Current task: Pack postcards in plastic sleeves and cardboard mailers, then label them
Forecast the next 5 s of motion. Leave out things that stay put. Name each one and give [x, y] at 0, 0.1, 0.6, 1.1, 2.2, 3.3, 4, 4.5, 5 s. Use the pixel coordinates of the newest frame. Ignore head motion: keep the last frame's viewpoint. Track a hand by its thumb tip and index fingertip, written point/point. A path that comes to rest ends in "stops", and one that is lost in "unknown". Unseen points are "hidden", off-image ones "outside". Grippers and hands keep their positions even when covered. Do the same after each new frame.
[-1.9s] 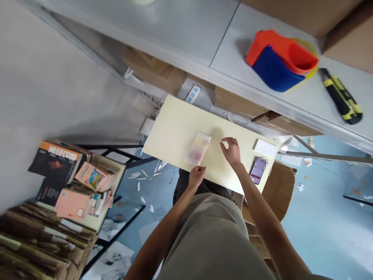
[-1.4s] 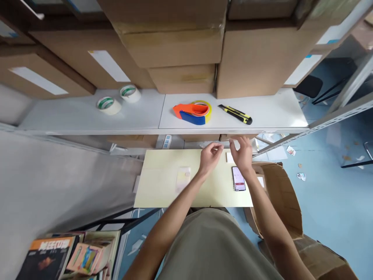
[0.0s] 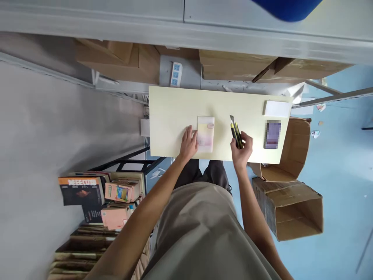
yellow and black utility knife: [237, 134] [227, 137] [198, 127] [197, 128] [197, 142] [204, 163] [350, 99] outside outside
left hand: [196, 142]/[197, 130] [198, 142]/[199, 130] [189, 135]/[195, 122] [190, 135]/[196, 121] [189, 135]/[195, 122] [187, 139]/[192, 123] [313, 119]/[321, 123] outside [205, 141]/[201, 131]
right hand: [234, 139]/[240, 132] [224, 143]/[229, 136] [197, 133]/[201, 124] [197, 134]/[199, 125] [199, 149]/[201, 140] [206, 170]/[207, 160] [334, 116]/[346, 99] outside [319, 74]/[310, 65]

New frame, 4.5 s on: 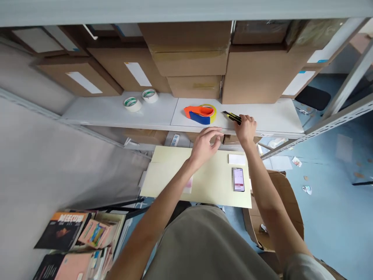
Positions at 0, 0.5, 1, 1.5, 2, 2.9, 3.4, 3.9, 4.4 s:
pastel postcard in clear plastic sleeve: [188, 184] [188, 178] [189, 178] [186, 176] [173, 168] [179, 165] [171, 169] [173, 165] [162, 172]
left hand: [217, 138]/[223, 137] [184, 182]/[182, 175] [184, 189]/[187, 184] [181, 185]/[182, 181] [152, 174]/[164, 170] [172, 180]/[174, 167] [150, 168]/[160, 162] [168, 172]/[171, 170] [152, 173]/[155, 171]
right hand: [236, 122]/[237, 117] [225, 139]/[224, 136] [193, 183]/[193, 180] [183, 180]/[184, 179] [167, 177]/[172, 174] [170, 168]/[174, 175] [168, 165]/[168, 168] [162, 171]/[166, 169] [153, 175]/[159, 173]

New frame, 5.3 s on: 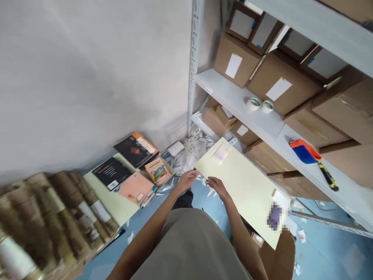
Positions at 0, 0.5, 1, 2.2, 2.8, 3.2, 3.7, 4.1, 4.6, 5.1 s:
small cardboard mailer box with white labels: hidden outside outside outside [215, 256] [250, 209] [257, 180] [261, 177] [265, 180] [264, 180]
left hand: [199, 175]/[198, 175] [133, 248]/[134, 245] outside outside [189, 219]/[186, 201] [227, 188]/[223, 181] [237, 170]/[236, 167] [242, 174]/[240, 174] [251, 169]/[243, 169] [253, 173]/[243, 168]
right hand: [206, 179]/[206, 178] [161, 231]/[163, 222] outside outside/[107, 261] [250, 252]/[241, 238] [263, 224]/[260, 220] [265, 197]/[267, 195] [270, 192]/[268, 187] [274, 191]/[268, 185] [274, 189]/[273, 185]

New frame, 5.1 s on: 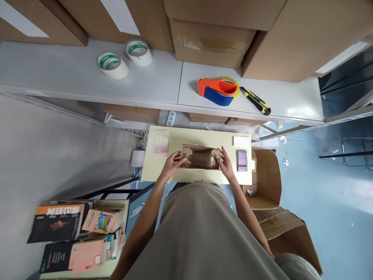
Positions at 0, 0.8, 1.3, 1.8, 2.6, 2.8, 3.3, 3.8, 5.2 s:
small cardboard mailer box with white labels: [200, 157] [201, 160] [200, 158] [200, 156] [200, 159] [200, 159] [200, 159] [191, 159] [196, 155]
orange and blue tape dispenser: [218, 91] [218, 91] [218, 91] [218, 91] [218, 91] [215, 91] [203, 131] [187, 152] [187, 163]
left hand: [187, 157]/[183, 152] [186, 159]/[186, 157] [186, 153]/[185, 154] [184, 152]/[185, 152] [203, 106]/[206, 100] [206, 103]/[210, 99] [194, 149]/[192, 147] [158, 155]/[168, 145] [165, 154]/[173, 156]
right hand: [217, 156]/[221, 146] [216, 160]/[216, 158] [215, 159]/[215, 158] [216, 157]/[215, 156] [218, 104]/[222, 91] [214, 101]/[215, 89] [195, 142]/[201, 138] [180, 163]/[189, 155] [177, 170]/[195, 169]

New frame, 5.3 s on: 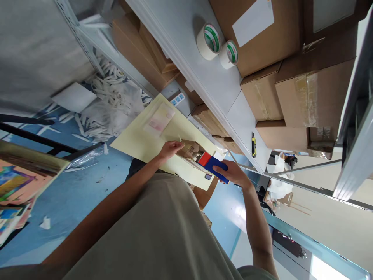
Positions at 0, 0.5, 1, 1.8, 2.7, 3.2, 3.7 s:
small cardboard mailer box with white labels: [190, 153] [190, 152] [192, 155] [198, 160] [194, 159] [194, 161] [190, 159]
orange and blue tape dispenser: [213, 166] [210, 163] [211, 165] [211, 169] [205, 168] [205, 168] [217, 174]
left hand: [187, 144]/[183, 146] [187, 146]/[185, 148] [188, 166]/[193, 140] [190, 160]/[193, 158] [188, 160]/[187, 155] [195, 154]/[191, 154] [189, 152]/[186, 151]
right hand: [211, 168]/[218, 172] [206, 162]/[214, 169] [207, 166]/[216, 171] [208, 168]/[215, 175] [205, 168]/[209, 170] [207, 169]/[208, 168] [218, 177]/[219, 179]

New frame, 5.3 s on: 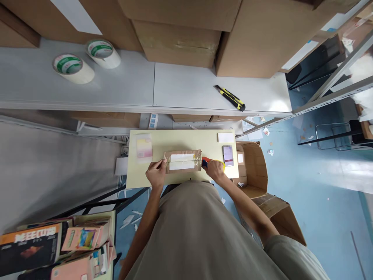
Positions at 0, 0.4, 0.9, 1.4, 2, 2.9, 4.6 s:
small cardboard mailer box with white labels: [183, 161] [184, 162] [184, 162] [181, 162] [183, 160] [186, 151] [187, 159]
orange and blue tape dispenser: hidden [218, 148] [196, 86] [198, 89] stops
left hand: [164, 159]/[164, 160] [175, 147]/[174, 143] [200, 122]/[201, 102] [165, 162]/[165, 162] [166, 164]/[169, 165] [173, 153]/[171, 147] unknown

